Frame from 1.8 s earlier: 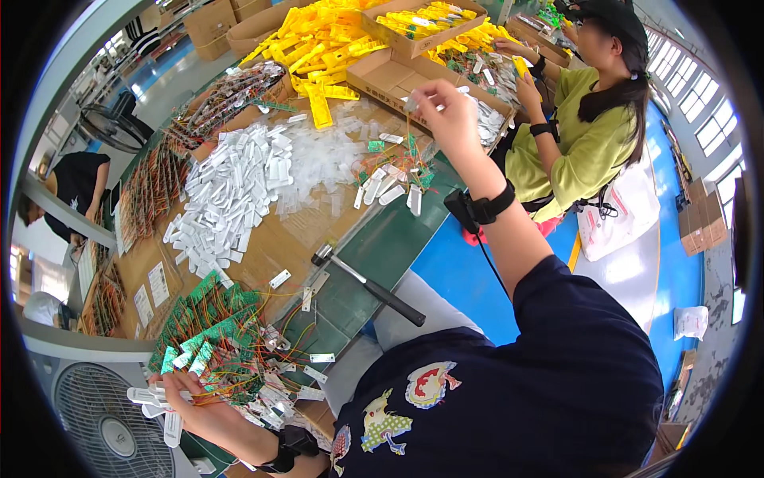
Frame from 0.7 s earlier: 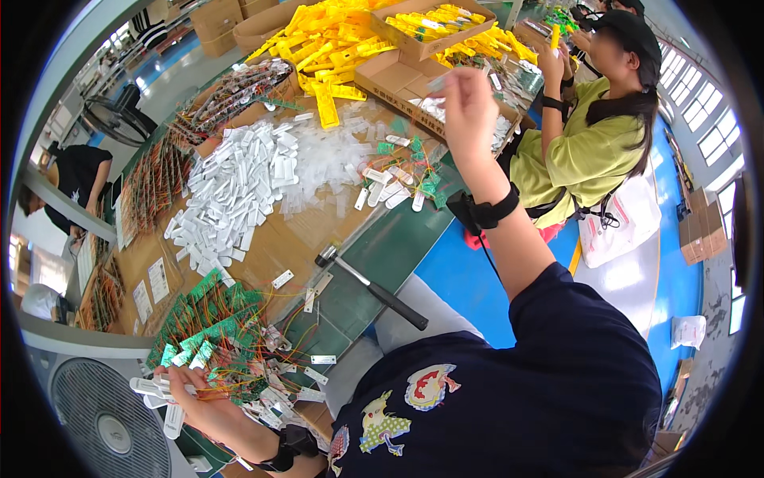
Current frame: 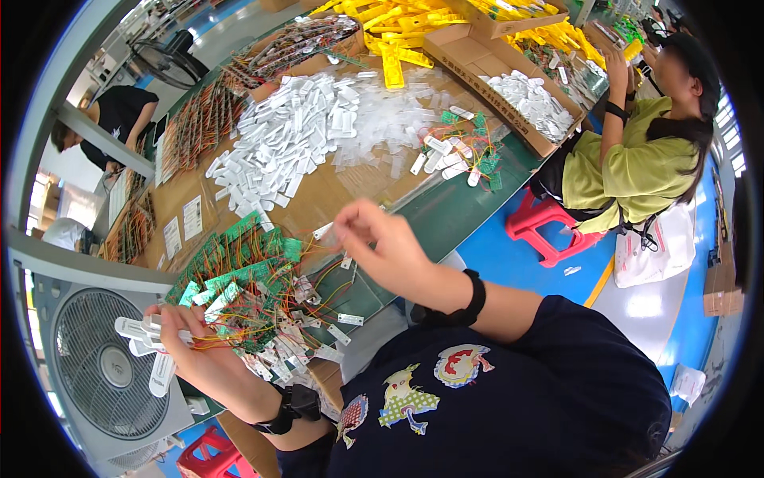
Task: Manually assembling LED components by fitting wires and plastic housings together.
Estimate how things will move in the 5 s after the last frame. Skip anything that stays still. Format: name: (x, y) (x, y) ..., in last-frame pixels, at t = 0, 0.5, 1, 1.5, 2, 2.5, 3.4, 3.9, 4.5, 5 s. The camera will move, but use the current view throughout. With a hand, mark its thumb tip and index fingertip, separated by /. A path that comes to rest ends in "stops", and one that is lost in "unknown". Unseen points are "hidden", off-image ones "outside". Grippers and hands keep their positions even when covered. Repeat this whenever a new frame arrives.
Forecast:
bunch of white LED assemblies with wires: (159, 344) (186, 298) (305, 158) (405, 118) (482, 127) (489, 146) (488, 147) (503, 142) (507, 150) (497, 151)
loose cluster of white LED assemblies with green boards: (456, 153) (456, 153) (472, 140) (470, 142) (486, 156) (470, 157) (463, 143) (477, 142) (484, 146) (476, 158)
left hand: (165, 311)/(158, 302) (201, 269)/(193, 260) (342, 147)/(323, 134) (436, 116)/(424, 109) (492, 137)/(477, 121) (440, 140)/(424, 128) (473, 162)/(466, 156) (488, 146)/(496, 151) (458, 151)/(455, 127) (458, 140)/(456, 146)
right hand: (341, 236)/(343, 228) (449, 173)/(459, 135) (466, 166)/(474, 144) (474, 151)/(482, 152) (494, 149)/(494, 148) (505, 147)/(499, 148) (505, 156)/(500, 148) (491, 153)/(506, 152) (504, 155)/(509, 153) (491, 158)/(502, 153)

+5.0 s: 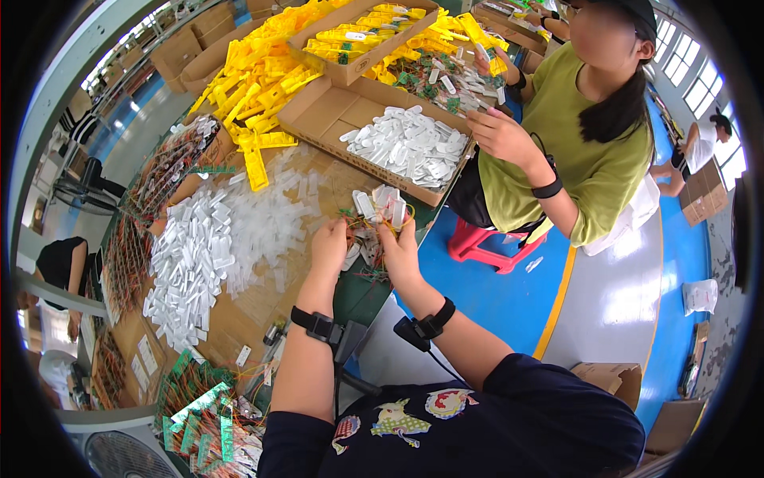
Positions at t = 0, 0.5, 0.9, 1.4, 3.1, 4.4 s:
bunch of white LED assemblies with wires: (389, 213) (382, 211) (394, 206) (412, 101) hidden hidden
loose cluster of white LED assemblies with green boards: (365, 233) (364, 210) (384, 211) (396, 123) hidden hidden
white LED board wired to green circuit board: hidden hidden hidden hidden outside (208, 477)
left hand: (342, 219)/(346, 222) (373, 214)/(373, 235) (393, 237)/(382, 237) (242, 297)/(243, 293) (269, 443)/(267, 439) (208, 418)/(204, 416)
right hand: (382, 226)/(396, 212) (359, 237)/(379, 210) (400, 230)/(390, 220) (415, 111)/(403, 109) outside (311, 353)/(299, 347)

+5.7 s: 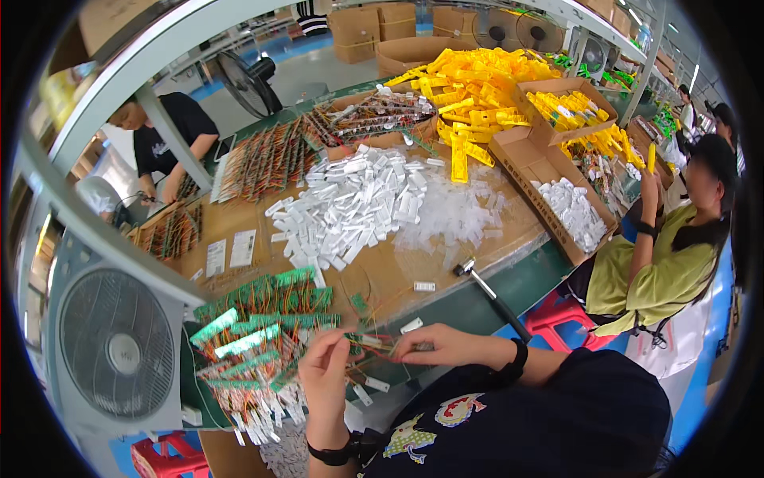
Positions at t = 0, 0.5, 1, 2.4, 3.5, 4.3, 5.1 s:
white LED board wired to green circuit board: (375, 343) (503, 468) (495, 449) (435, 335) (425, 346) (405, 353) (418, 342)
white plastic housing: hidden hidden hidden hidden hidden (409, 179) (420, 335)
left hand: (338, 341)/(345, 333) (344, 415)/(342, 407) (353, 395)/(351, 386) (406, 346)/(403, 342) (419, 362)/(412, 359) (388, 352)/(387, 346) (408, 360)/(413, 347)
right hand: (407, 364)/(396, 354) (447, 382)/(440, 380) (451, 381)/(448, 377) (423, 340)/(420, 339) (406, 200)/(412, 193) (403, 189)/(412, 178) (430, 326)/(423, 328)

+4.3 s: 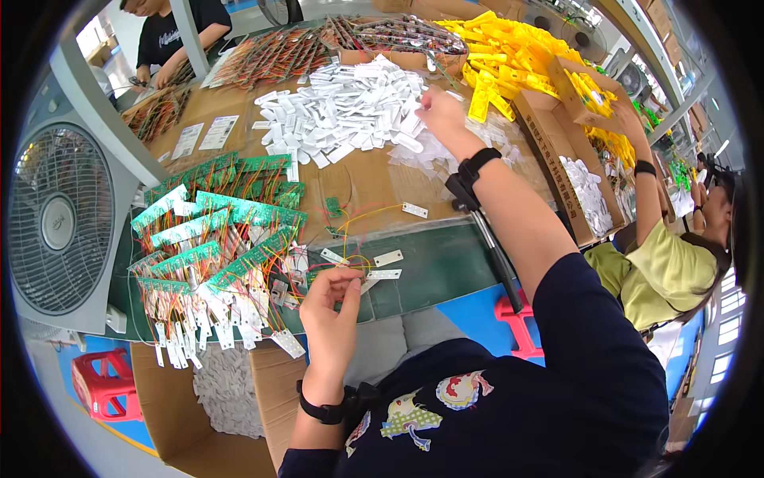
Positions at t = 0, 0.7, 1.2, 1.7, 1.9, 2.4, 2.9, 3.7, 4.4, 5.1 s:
white LED board wired to green circuit board: (384, 275) (395, 272) (398, 283) (394, 286) (396, 286) (401, 283) (398, 282) (394, 285) (394, 284) (402, 281)
white plastic housing: (423, 103) (399, 271) (402, 282) (397, 286) (397, 286) (403, 283) (400, 281) (395, 285) (395, 284) (404, 281)
clear plastic cover: hidden hidden hidden hidden hidden (443, 186) (400, 280) (395, 284) (395, 283) (404, 280)
left hand: (355, 283)/(356, 274) (377, 299)/(388, 283) (373, 297)/(383, 281) (379, 298)/(385, 279) (383, 300)/(390, 279) (382, 301)/(387, 275) (382, 302)/(381, 268) (383, 302)/(381, 272) (386, 303)/(392, 286) (386, 303)/(392, 284)
right hand: (413, 111)/(425, 102) (413, 263)/(403, 264) (408, 282)/(411, 276) (405, 283)/(401, 280) (405, 284)/(400, 282) (448, 190)/(446, 185) (414, 276)/(412, 267) (405, 290)/(400, 276) (406, 288)/(404, 278) (484, 228)/(491, 218)

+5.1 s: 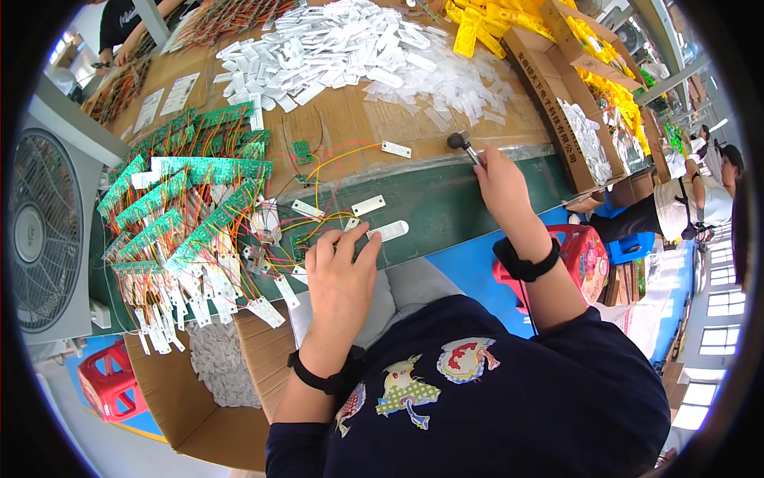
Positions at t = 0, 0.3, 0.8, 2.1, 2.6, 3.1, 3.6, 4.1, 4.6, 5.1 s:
black-handled hammer: (495, 189) (469, 232) (456, 251) (484, 211) stops
white LED board wired to green circuit board: (386, 232) (385, 232) (386, 231) (374, 230) (366, 232) (361, 245) (357, 233) (328, 199) hidden hidden
white plastic housing: (388, 232) (387, 232) (388, 231) (377, 230) (369, 231) (363, 245) (360, 232) (328, 199) hidden hidden
clear plastic cover: (388, 231) (387, 230) (388, 230) (377, 228) (369, 230) (363, 243) (359, 231) (328, 199) hidden hidden
left hand: (369, 258)/(375, 236) (369, 259)/(375, 236) (368, 258)/(375, 238) (357, 252)/(353, 246) (353, 253)/(352, 252) (346, 258)/(343, 260) (337, 255)/(333, 241) (324, 216)/(329, 215) (335, 222)/(331, 218) (329, 243)/(332, 241)
right hand: (475, 170)/(483, 159) (462, 226)/(455, 203) (446, 249)/(428, 224) (385, 242)/(375, 219) (377, 242)/(369, 220) (369, 247)/(362, 239) (353, 239)/(351, 227) (315, 168)/(310, 171) (303, 178)/(300, 184) (295, 213)/(286, 211)

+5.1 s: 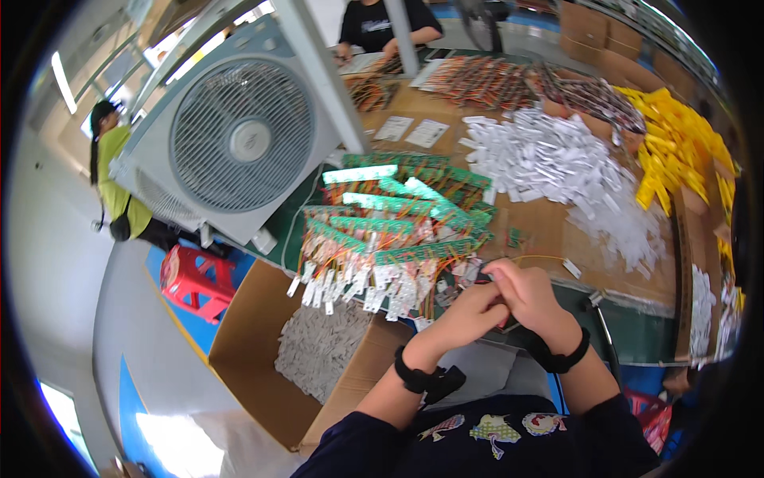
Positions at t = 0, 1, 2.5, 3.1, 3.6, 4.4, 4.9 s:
white LED board wired to green circuit board: hidden hidden (510, 298) (516, 303) (531, 294) (555, 327) (558, 332)
white plastic housing: hidden hidden (511, 299) (517, 304) (532, 294) (557, 328) (562, 333)
clear plastic cover: hidden hidden (511, 298) (517, 303) (532, 294) (557, 327) (562, 333)
left hand: (504, 309)/(505, 309) (502, 314)/(509, 312) (508, 315)/(512, 319) (512, 323)/(521, 327) (507, 298)/(512, 292) (532, 334)/(535, 329) (539, 347)/(537, 344)
right hand: (497, 276)/(490, 271) (510, 291)/(485, 287) (514, 310)/(488, 285) (511, 318)/(495, 287) (532, 285)/(527, 279) (551, 325)/(551, 318) (557, 329)/(560, 324)

